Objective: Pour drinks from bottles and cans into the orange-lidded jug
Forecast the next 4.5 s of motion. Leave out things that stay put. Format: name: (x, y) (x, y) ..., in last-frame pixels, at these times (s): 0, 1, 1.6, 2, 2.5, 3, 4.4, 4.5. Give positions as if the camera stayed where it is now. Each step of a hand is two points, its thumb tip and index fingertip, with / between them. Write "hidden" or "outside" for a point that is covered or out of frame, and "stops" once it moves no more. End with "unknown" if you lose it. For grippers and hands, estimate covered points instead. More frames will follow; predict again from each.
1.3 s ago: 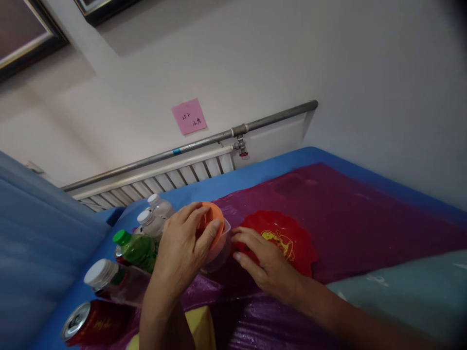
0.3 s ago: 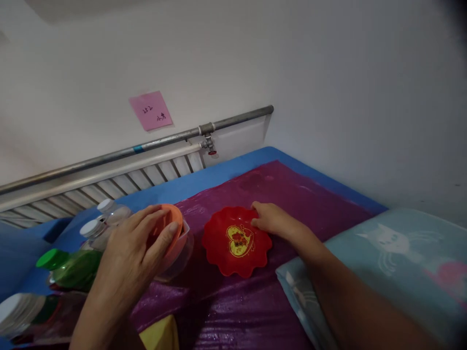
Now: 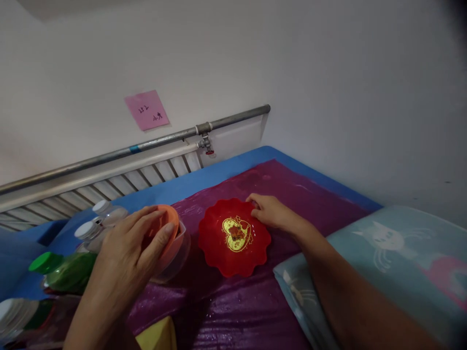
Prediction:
red scalloped bowl: (235, 237) (237, 226) (231, 238) stops
right hand: (255, 212)/(246, 208) (255, 199)/(247, 191) (249, 214)/(242, 209) (249, 217)/(242, 214) (248, 204)/(245, 198) (259, 197)/(256, 191) (247, 203)/(244, 198) (247, 204)/(243, 200)

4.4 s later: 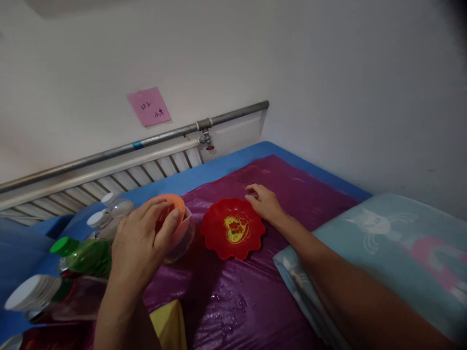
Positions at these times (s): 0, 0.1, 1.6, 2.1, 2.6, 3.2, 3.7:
left hand: (178, 211)/(176, 209) (174, 210)/(174, 209) (169, 214)/(167, 208) (47, 218)/(97, 235) (87, 203)/(121, 226) (85, 197)/(120, 222) (61, 214)/(79, 224)
right hand: (248, 195)/(244, 191) (247, 196)/(243, 192) (245, 193)/(242, 193) (284, 169)/(261, 182) (297, 164)/(266, 185) (282, 160)/(262, 185) (248, 184)/(245, 189)

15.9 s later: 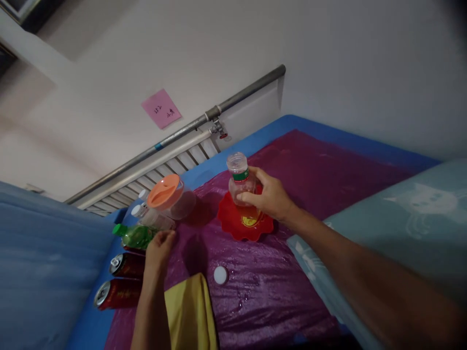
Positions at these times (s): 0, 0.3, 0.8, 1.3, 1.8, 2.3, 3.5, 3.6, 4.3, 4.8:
clear bottle with green neck band: (243, 190) (240, 189) (235, 197) (234, 198) (262, 167) (277, 161) (258, 140) stops
wide white bottle cap: (220, 275) (220, 276) (204, 187) (216, 185) (258, 139) (273, 137) (251, 116) stops
left hand: (181, 229)/(180, 230) (222, 287)/(227, 267) (208, 189)/(199, 178) (225, 183)/(220, 174) (211, 186)/(200, 176) (213, 216)/(213, 214) (210, 218)/(216, 216) (211, 218)/(217, 217) (215, 221)/(218, 218) (197, 215)/(204, 212)
right hand: (240, 194)/(238, 169) (239, 196)/(236, 171) (238, 205)/(226, 182) (240, 204)/(227, 184) (261, 170)/(264, 143) (269, 165)/(275, 146) (280, 187)/(270, 181) (278, 183)/(268, 178) (262, 169)/(258, 161) (232, 181)/(230, 169)

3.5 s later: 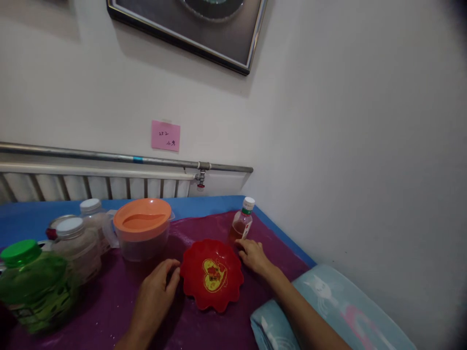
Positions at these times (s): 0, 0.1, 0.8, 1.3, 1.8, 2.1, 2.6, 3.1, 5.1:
green plastic bottle: (39, 290) (39, 290) (39, 290) (39, 290) (39, 290) (39, 291) (215, 285) (231, 247) (216, 247)
green bottle cap: (20, 253) (20, 253) (20, 253) (20, 253) (20, 253) outside (200, 270) (178, 330) hidden
left hand: (179, 266)/(182, 267) (179, 267)/(183, 267) (180, 273)/(182, 270) (172, 259)/(179, 256) (51, 227)/(41, 214) (33, 251)/(18, 250) (222, 273)/(203, 256) (186, 346)/(183, 325) unknown
right hand: (242, 252)/(233, 243) (240, 247)/(232, 239) (227, 228)/(225, 220) (222, 231)/(220, 219) (226, 243)/(223, 237) (229, 244)/(224, 239) (215, 310)/(205, 255) (232, 263)/(236, 225) (216, 258)/(219, 229)

